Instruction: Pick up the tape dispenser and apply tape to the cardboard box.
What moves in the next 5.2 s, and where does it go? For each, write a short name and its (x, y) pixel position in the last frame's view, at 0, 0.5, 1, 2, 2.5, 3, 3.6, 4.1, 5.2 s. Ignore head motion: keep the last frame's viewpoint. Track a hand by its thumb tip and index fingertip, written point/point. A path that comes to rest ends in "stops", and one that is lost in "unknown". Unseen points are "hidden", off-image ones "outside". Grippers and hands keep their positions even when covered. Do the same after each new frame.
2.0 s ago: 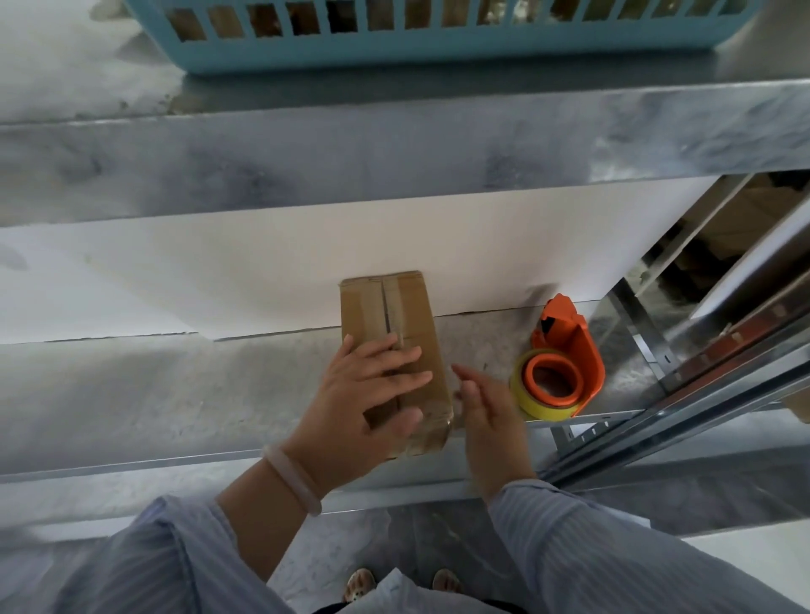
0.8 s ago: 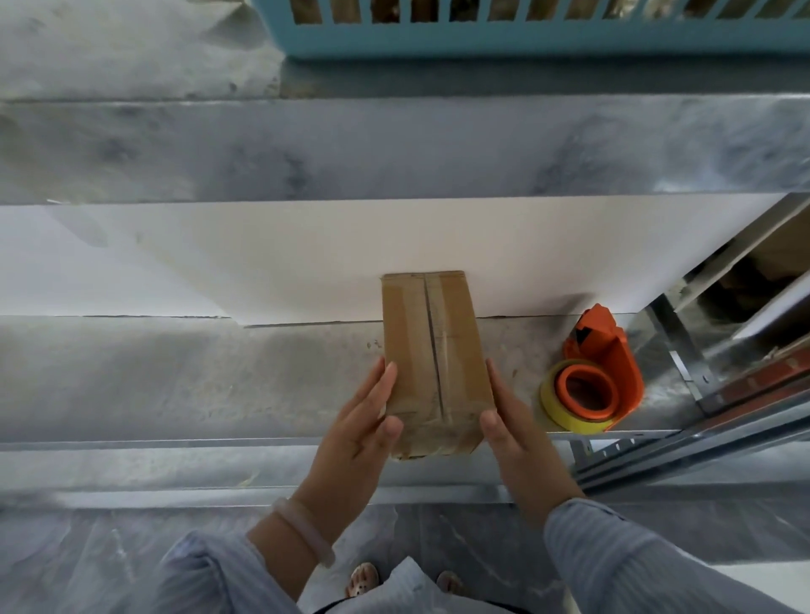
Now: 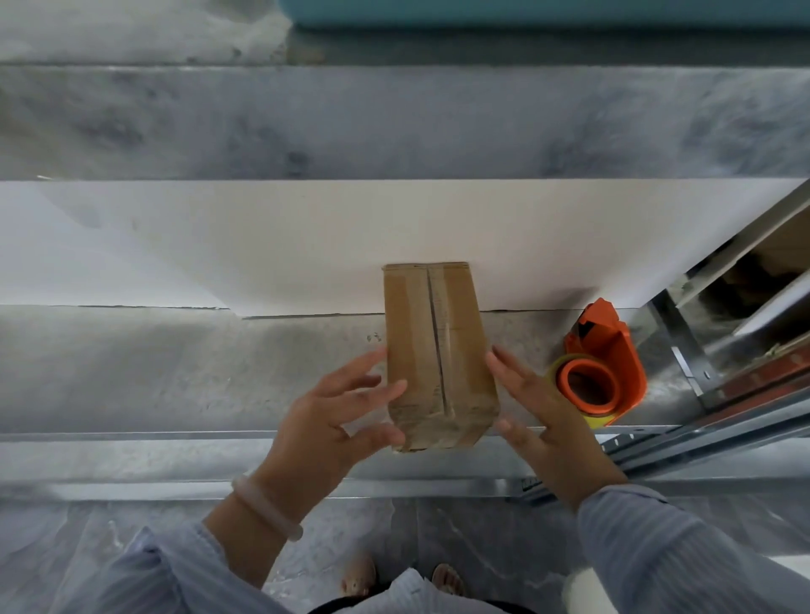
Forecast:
left hand: (404, 427)/(406, 379) (381, 404)/(404, 380) (434, 410)/(430, 366) (417, 382)/(391, 346) (444, 391)/(382, 333) (404, 384)/(382, 341) (427, 418)/(431, 395) (395, 412)/(417, 382) (384, 382)/(373, 333)
right hand: (490, 414)/(488, 350) (491, 409)/(474, 356) (454, 408)/(453, 358) (467, 396)/(485, 347) (486, 384)/(486, 348) (488, 389)/(480, 345) (465, 408)/(454, 397) (489, 409)/(471, 372) (440, 393)/(489, 304)

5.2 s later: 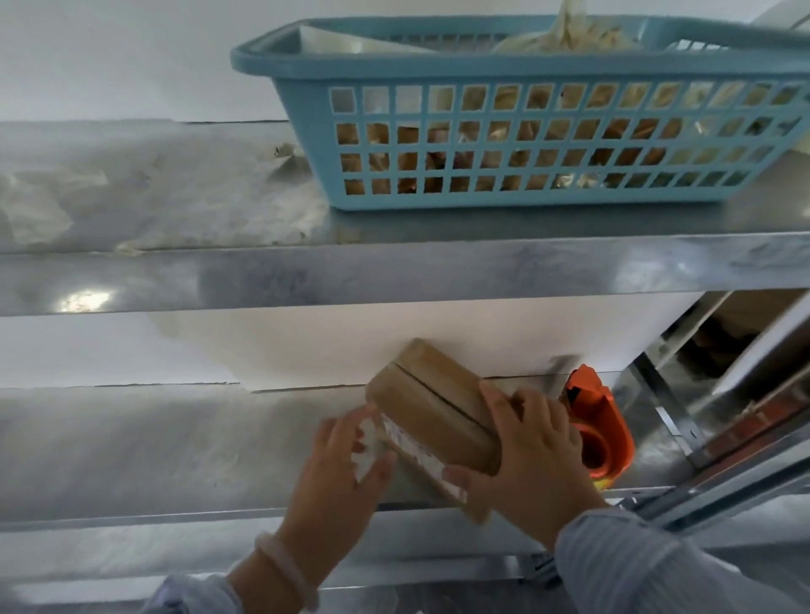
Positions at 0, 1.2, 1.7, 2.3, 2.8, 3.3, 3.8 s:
orange tape dispenser: (597, 428) (561, 446) (580, 454) (567, 464) (598, 439) (578, 469) (544, 489)
left hand: (392, 455)/(381, 408) (433, 403)/(416, 365) (601, 480)/(571, 426) (583, 489)/(538, 456) (598, 441)/(575, 431) (537, 397)/(569, 397) (480, 394)/(508, 404)
right hand: (445, 464)/(483, 377) (582, 451)/(576, 467) (589, 469)/(557, 489) (577, 492)/(548, 481) (609, 462)/(631, 407) (615, 537)/(609, 429) (582, 536)/(561, 431)

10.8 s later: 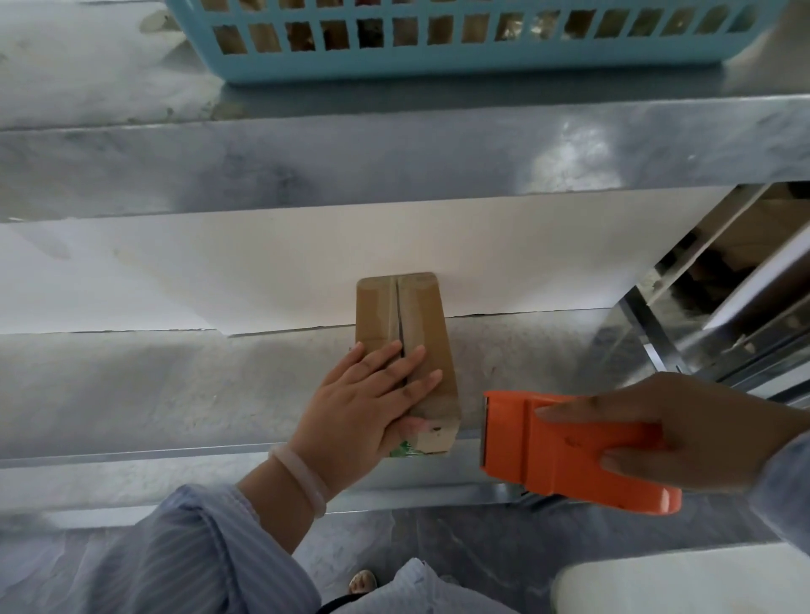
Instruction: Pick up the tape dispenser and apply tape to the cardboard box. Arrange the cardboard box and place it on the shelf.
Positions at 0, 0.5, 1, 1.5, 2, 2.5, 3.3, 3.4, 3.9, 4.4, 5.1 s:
orange tape dispenser: hidden hidden (535, 433) (576, 355) (582, 350) stops

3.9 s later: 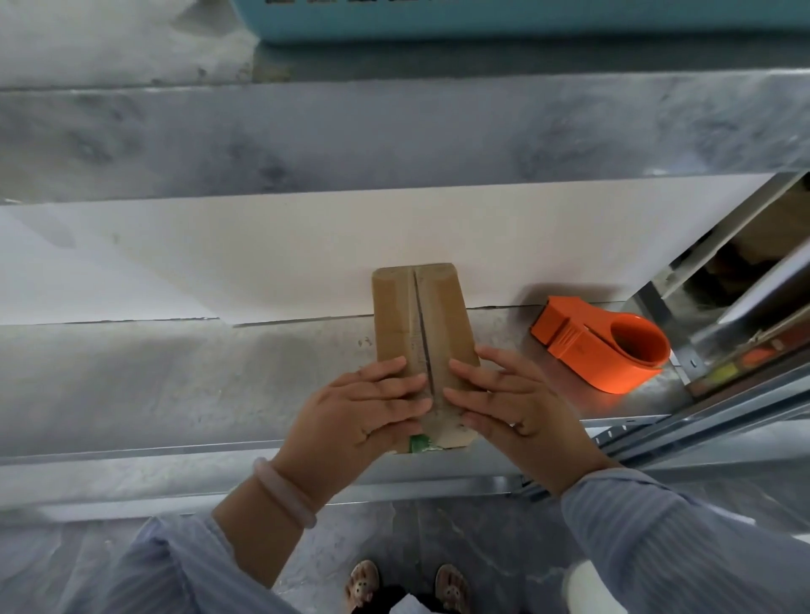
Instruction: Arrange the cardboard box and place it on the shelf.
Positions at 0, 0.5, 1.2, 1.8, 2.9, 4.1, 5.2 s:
small taped cardboard box: (425, 356) (428, 355) (431, 349) (429, 347) (401, 364) (393, 361) (396, 376)
left hand: (415, 419)/(427, 395) (392, 416)/(412, 367) (409, 372)/(402, 348) (393, 376)/(376, 345) (332, 356)/(312, 324) (352, 338)/(343, 288) (380, 431)/(310, 325)
right hand: (461, 406)/(447, 378) (486, 406)/(463, 361) (474, 370)/(463, 352) (485, 374)/(468, 354) (485, 330)/(500, 300) (428, 326)/(445, 275) (438, 350)/(443, 296)

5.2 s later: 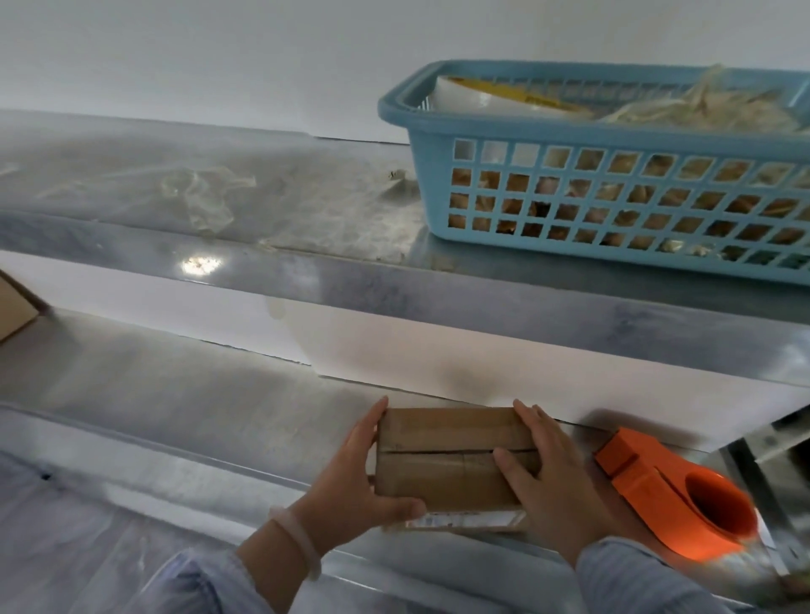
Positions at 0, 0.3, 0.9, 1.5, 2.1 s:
small taped cardboard box: (453, 465) (431, 454) (126, 451) outside outside
left hand: (430, 513)/(391, 398) (400, 503)/(358, 395) (110, 508)/(32, 438) outside outside
right hand: (497, 451)/(510, 400) (480, 444)/(493, 387) (191, 446)/(198, 382) outside outside

